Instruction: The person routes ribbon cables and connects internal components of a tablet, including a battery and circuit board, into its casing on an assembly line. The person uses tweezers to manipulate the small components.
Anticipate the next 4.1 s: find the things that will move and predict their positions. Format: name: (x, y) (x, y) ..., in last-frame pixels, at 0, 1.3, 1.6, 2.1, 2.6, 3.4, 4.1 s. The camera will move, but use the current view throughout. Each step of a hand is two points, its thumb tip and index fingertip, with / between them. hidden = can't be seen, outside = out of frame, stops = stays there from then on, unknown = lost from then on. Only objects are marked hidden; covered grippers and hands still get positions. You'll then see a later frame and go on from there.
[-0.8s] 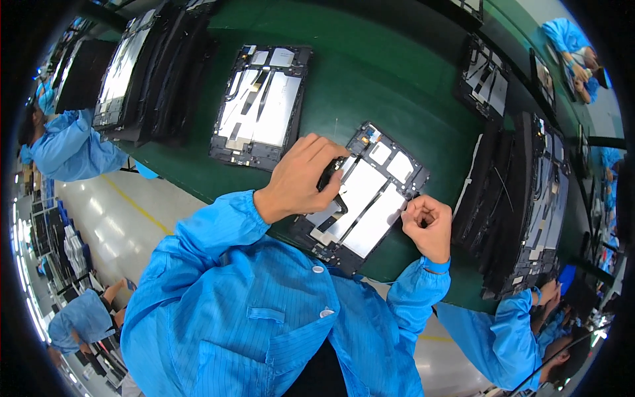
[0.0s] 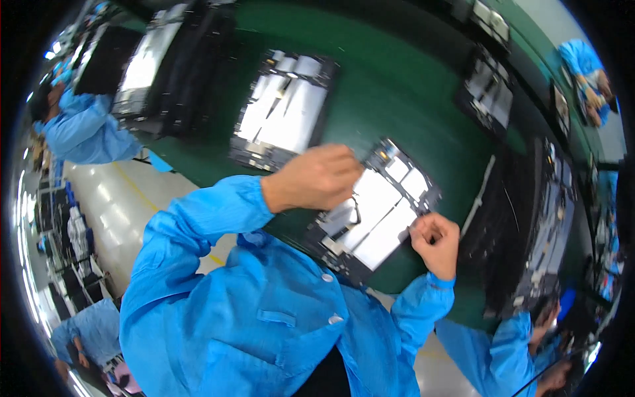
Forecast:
open tablet assembly with silver panels: hidden (235, 4) outside outside (166, 41) (159, 52) (159, 52)
open tablet assembly with silver panels: (488, 89) (488, 89) (488, 89) (488, 89) (488, 89) (488, 89) (406, 27)
left hand: (345, 187)/(354, 176) (228, 19)/(222, 33) (205, 5)/(203, 7) outside (147, 61)/(149, 65) (143, 56)/(125, 30) (426, 41)/(418, 36)

